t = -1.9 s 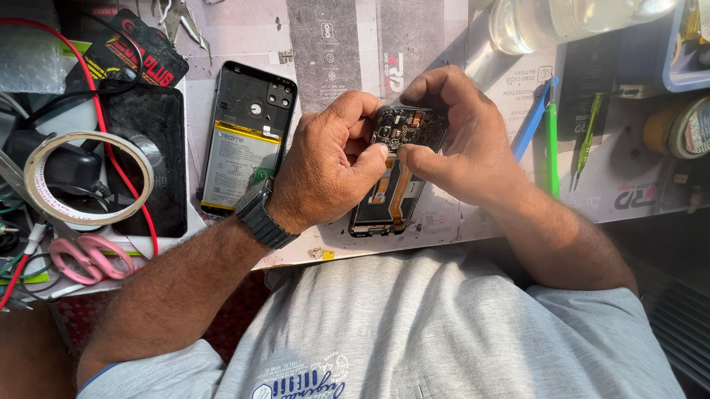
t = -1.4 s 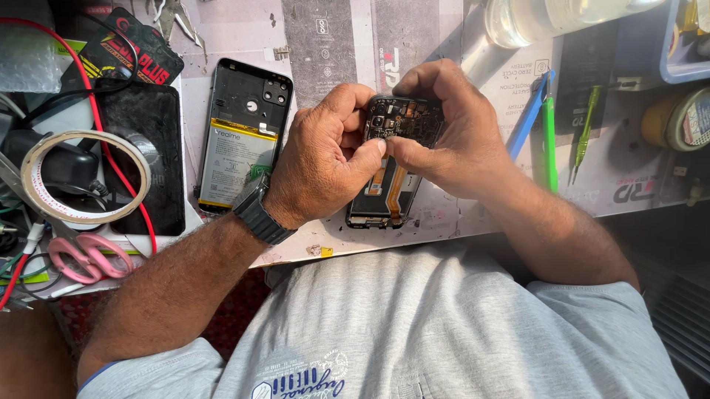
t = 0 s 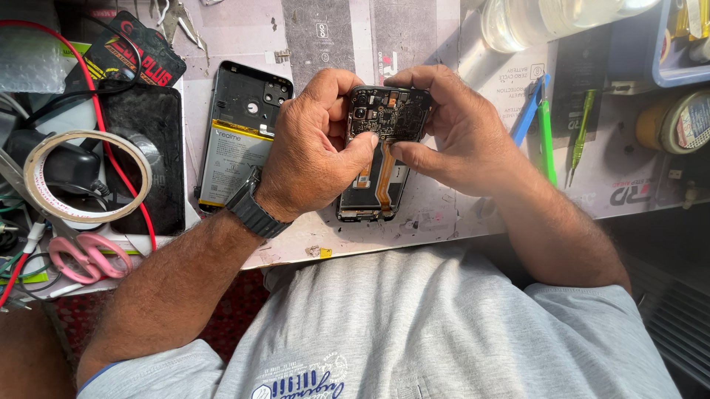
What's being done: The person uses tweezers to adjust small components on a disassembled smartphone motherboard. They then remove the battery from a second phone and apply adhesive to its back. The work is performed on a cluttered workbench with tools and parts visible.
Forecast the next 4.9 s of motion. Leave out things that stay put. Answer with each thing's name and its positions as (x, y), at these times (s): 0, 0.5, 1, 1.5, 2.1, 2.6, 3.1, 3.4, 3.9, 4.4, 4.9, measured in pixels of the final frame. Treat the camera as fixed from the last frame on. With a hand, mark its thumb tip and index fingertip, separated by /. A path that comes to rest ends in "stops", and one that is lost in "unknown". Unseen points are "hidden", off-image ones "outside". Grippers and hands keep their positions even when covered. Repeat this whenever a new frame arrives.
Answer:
right hand: (393, 153)/(393, 86) (390, 150)/(387, 90) (394, 142)/(388, 91) (398, 146)/(384, 93) (394, 146)/(388, 97) (395, 145)/(387, 98) (393, 143)/(392, 90) (390, 141)/(389, 89) (392, 145)/(394, 91) (423, 132)/(401, 78) (464, 121)/(473, 65)

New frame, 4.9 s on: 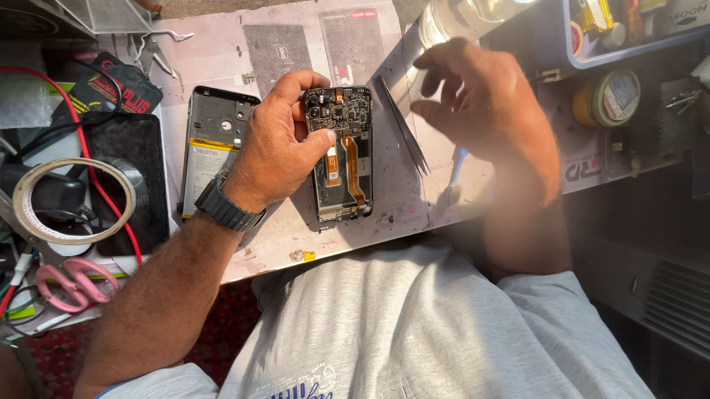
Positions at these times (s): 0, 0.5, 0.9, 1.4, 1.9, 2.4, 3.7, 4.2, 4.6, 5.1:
disassembled smartphone with exposed motherboard: (342, 154) (343, 169) (337, 171) stops
metal tweezers: (404, 125) (408, 113) (437, 114) (407, 75) (402, 83) (402, 88) (399, 84) (409, 69) (401, 51) (394, 49)
left hand: (329, 131)/(330, 87) (351, 139)/(335, 115) (338, 138)/(344, 114) (344, 123)/(348, 120) (344, 120)/(345, 127) (344, 121)/(344, 128) (346, 126)/(345, 133) stops
right hand: (418, 109)/(418, 60) (416, 128)/(408, 107) (423, 127)/(429, 114) (418, 125)/(434, 113) (416, 128)/(434, 121) (415, 132)/(431, 124) (407, 130)/(425, 122) (419, 122)/(438, 110) (418, 110)/(435, 99) (424, 111)/(428, 86)

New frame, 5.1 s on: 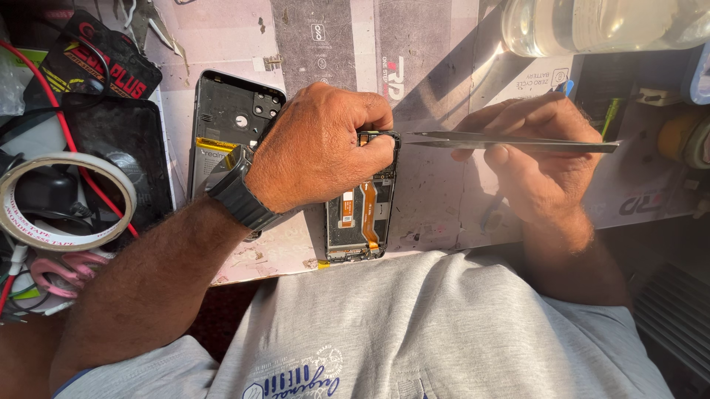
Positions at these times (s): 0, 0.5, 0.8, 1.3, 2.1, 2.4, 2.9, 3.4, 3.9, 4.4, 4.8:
metal tweezers: (511, 143) (484, 192) (483, 191) (480, 189) (483, 185) (479, 184) (480, 183) (482, 183) (481, 186) stops
right hand: (491, 145)/(506, 116) (456, 184)/(468, 176) (454, 181)/(468, 174) (446, 182)/(467, 172) stops

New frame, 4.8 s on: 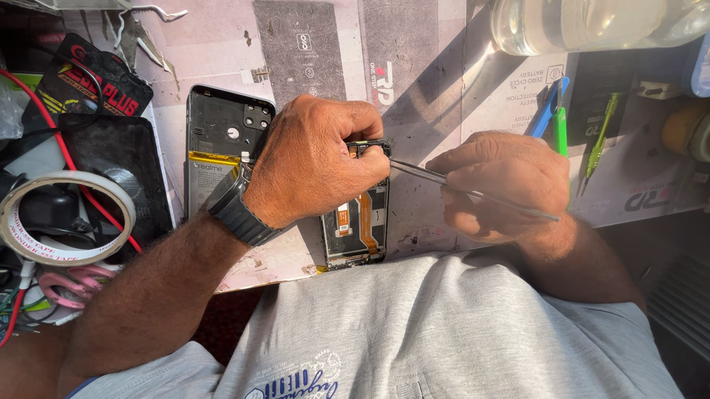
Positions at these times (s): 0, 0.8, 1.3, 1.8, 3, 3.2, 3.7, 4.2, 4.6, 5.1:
metal tweezers: (474, 192) (486, 197) (480, 187) (486, 181) (480, 186) (480, 186) (483, 185) (486, 184) (481, 188) (480, 190)
right hand: (437, 179)/(460, 173) (449, 191)/(476, 173) (447, 179)/(461, 163) (460, 166)/(475, 157) (452, 169)/(467, 165) (453, 169)/(470, 164) (454, 172)/(470, 165) (461, 166)/(476, 160) (454, 166)/(471, 166) (455, 168)/(471, 166)

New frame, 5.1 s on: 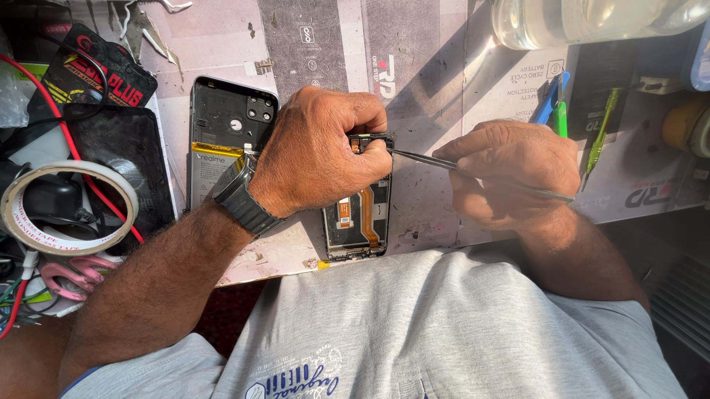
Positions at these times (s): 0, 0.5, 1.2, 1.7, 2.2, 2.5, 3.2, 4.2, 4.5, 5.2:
disassembled smartphone with exposed motherboard: (357, 196) (360, 203) (364, 217) (361, 214) (361, 214) (361, 214) (357, 214) (363, 205) (365, 203) (360, 207)
metal tweezers: (483, 175) (499, 200) (503, 335) (459, 277) (421, 271) (421, 271) (421, 271) (421, 271) (421, 271) (435, 237)
left hand: (374, 148)/(370, 148) (373, 135)/(370, 136) (372, 108)/(390, 98) (373, 92)/(377, 73) (190, 164)/(176, 142) (212, 238)/(186, 212) (322, 280)/(316, 266) (340, 272)/(327, 258) (340, 269)/(327, 255) (339, 266)/(325, 253)
right hand: (457, 160)/(473, 156) (460, 151)/(475, 153) (466, 203)/(481, 213) (453, 182)/(454, 192) (462, 183)/(449, 186) (441, 199)/(435, 197) (390, 260)/(386, 266) (433, 236)/(446, 239) (439, 231)/(445, 234) (448, 224)/(433, 227)

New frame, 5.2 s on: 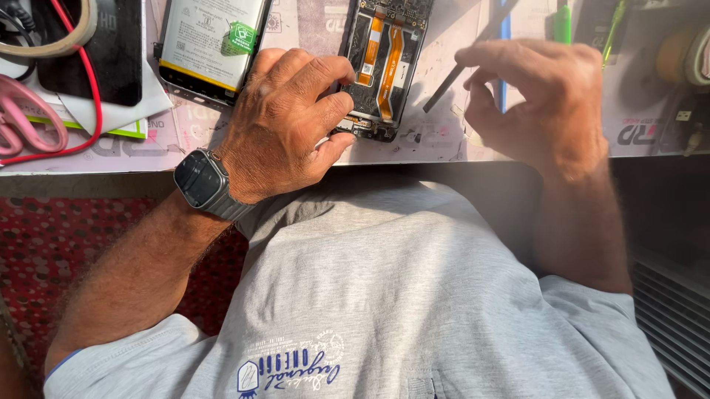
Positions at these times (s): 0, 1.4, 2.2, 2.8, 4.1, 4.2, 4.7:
realme battery with yellow edges: (213, 35) (213, 35) (213, 35) (213, 35) (203, 6) (217, 7) outside
blue-handled brush: (505, 44) (505, 44) (473, 58) (496, 62) stops
left hand: (352, 140)/(342, 112) (237, 63)/outside (226, 54)/outside (202, 22)/outside outside outside outside
right hand: (476, 68)/(464, 57) (458, 78)/(436, 82) (466, 69)/(455, 61) (464, 74)/(451, 74) (385, 96)/(389, 53) (341, 98)/(336, 37) (267, 33)/(258, 18)

